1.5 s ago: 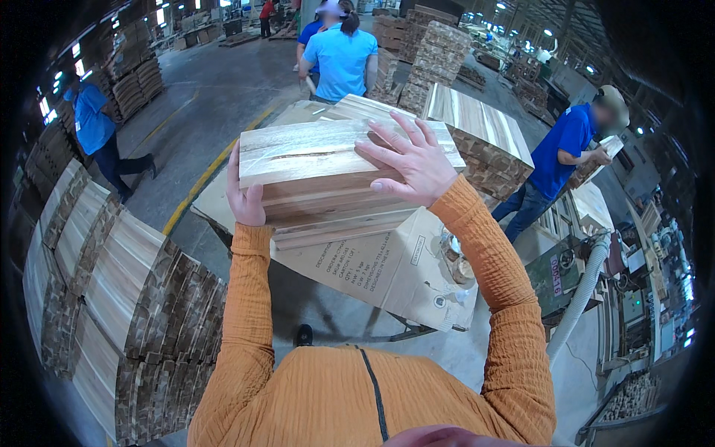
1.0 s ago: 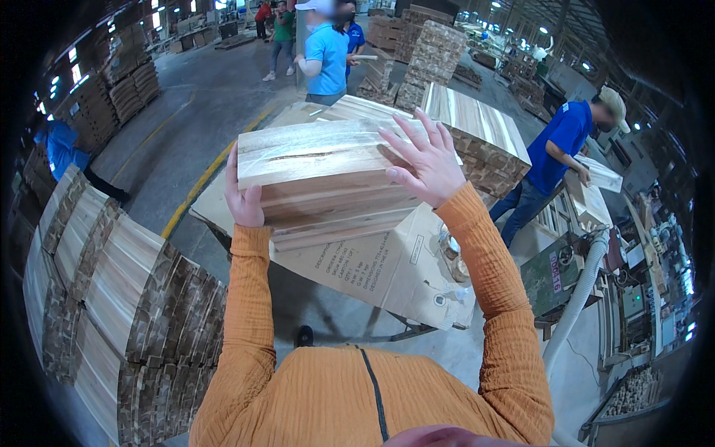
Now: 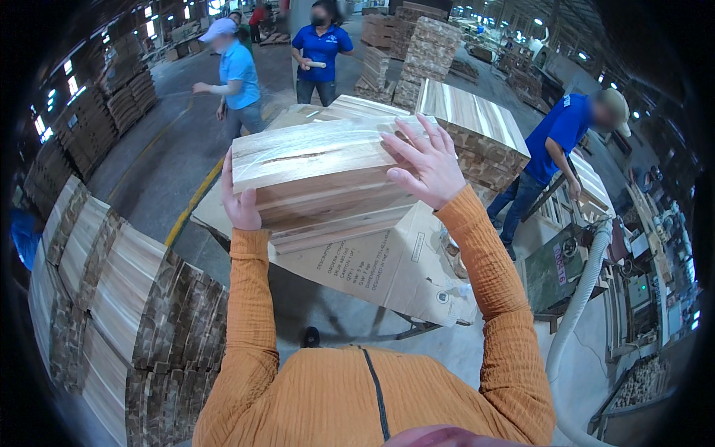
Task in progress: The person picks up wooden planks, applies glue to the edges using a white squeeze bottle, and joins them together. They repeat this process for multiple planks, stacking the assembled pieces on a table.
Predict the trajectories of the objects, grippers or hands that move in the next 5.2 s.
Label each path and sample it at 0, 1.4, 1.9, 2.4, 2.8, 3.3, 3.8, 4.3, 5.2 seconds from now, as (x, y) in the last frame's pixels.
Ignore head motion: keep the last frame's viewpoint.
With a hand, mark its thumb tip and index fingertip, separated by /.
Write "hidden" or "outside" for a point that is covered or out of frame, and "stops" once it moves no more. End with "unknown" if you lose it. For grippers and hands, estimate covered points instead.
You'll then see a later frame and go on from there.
left hand: (246, 186)/(232, 149) (221, 169)/(221, 148) (239, 190)/(228, 151) (243, 197)/(230, 154) stops
right hand: (387, 175)/(385, 138) (522, 285)/(521, 281) (462, 179)/(450, 156) (445, 155)/(429, 137) (450, 161)/(440, 139) (424, 173)/(419, 149) (418, 183)/(414, 159) (426, 184)/(426, 161) (432, 178)/(430, 152)

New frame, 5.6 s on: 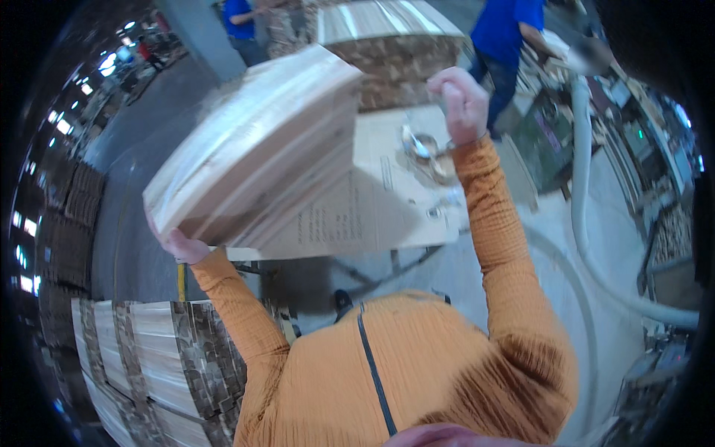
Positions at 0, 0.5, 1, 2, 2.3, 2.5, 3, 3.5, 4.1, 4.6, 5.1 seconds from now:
white squeeze glue bottle: (449, 201) (450, 198) (455, 136) (356, 51) (358, 52) (359, 51) (359, 51) (359, 50) (361, 47) stops
right hand: (449, 86)/(437, 83) (453, 206)/(463, 192) (458, 139)/(457, 136) (356, 38)/(361, 44) (355, 41)/(364, 46) (355, 40)/(363, 46) (355, 40)/(364, 47) (354, 38)/(363, 46) (358, 36)/(366, 43) (362, 33)/(369, 42) (366, 31)/(372, 39)

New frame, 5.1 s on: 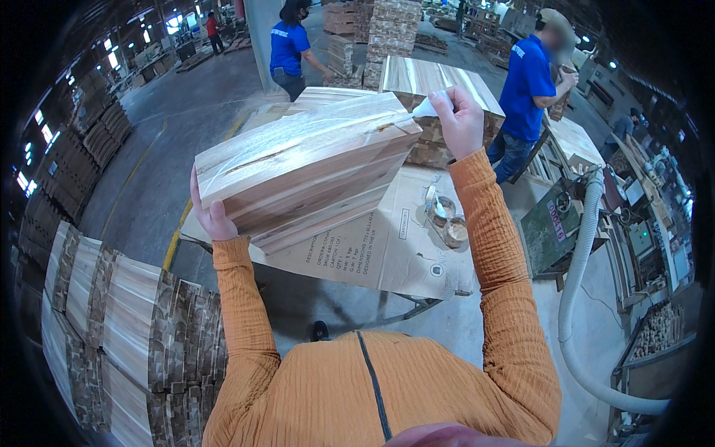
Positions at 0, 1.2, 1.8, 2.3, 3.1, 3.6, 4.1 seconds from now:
white squeeze glue bottle: (430, 106) (394, 96) (350, 109) (350, 110) (343, 119) (348, 110) (355, 109)
right hand: (433, 94)/(434, 103) (402, 83)/(397, 87) (348, 95)/(357, 103) (348, 94)/(358, 103) (337, 104)/(350, 111) (343, 98)/(354, 105) (351, 94)/(362, 102)

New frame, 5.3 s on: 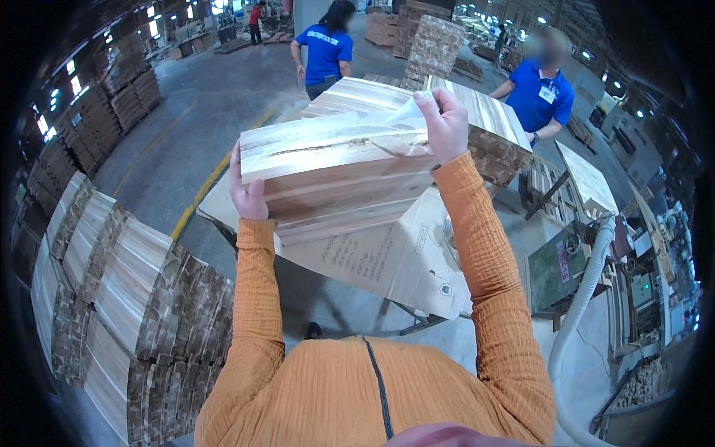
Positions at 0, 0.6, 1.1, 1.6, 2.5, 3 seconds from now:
white squeeze glue bottle: (413, 111) (389, 82) (394, 83) (391, 84) (400, 86) (399, 90)
left hand: (255, 176)/(240, 141) (261, 131)/(252, 114) (261, 127)/(251, 112) (261, 128)/(250, 112) (261, 133)/(249, 115) (259, 134)/(249, 117)
right hand: (416, 95)/(420, 105) (393, 67)/(392, 77) (395, 66)/(396, 76) (392, 67)/(393, 77) (404, 70)/(404, 79) (401, 73)/(404, 83)

